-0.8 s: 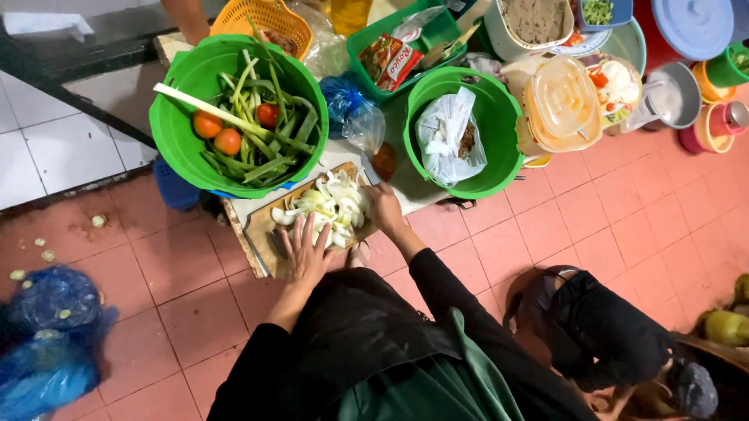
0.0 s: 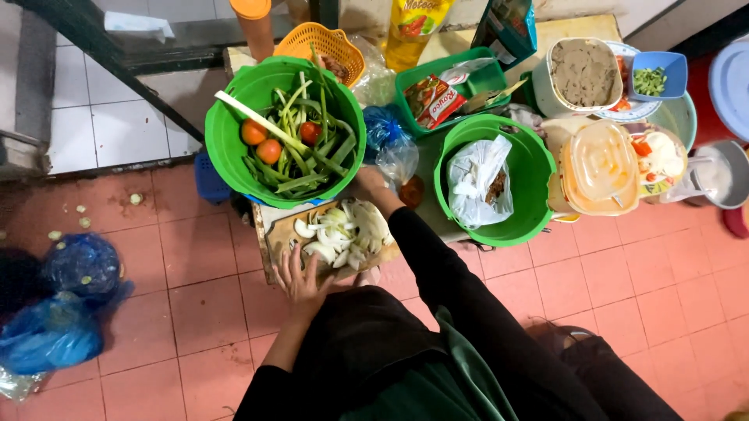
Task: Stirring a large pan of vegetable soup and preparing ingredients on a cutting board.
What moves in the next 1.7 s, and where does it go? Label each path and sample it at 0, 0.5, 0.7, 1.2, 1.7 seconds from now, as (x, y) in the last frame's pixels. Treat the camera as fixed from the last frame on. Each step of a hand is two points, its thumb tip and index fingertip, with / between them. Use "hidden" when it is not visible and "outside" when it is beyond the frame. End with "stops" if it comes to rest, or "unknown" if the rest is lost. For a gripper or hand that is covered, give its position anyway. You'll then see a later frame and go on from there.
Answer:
handful of onion scraps: hidden (355, 204) (350, 203) (239, 278) hidden
left hand: (336, 273)/(317, 253) (340, 267)/(326, 243) (335, 265)/(318, 241) (215, 324)/(187, 325) (129, 362)/(132, 361)
right hand: (345, 185)/(353, 179) (363, 223)/(363, 218) (352, 226)/(356, 220) (251, 296)/(247, 288) (84, 321)/(72, 319)

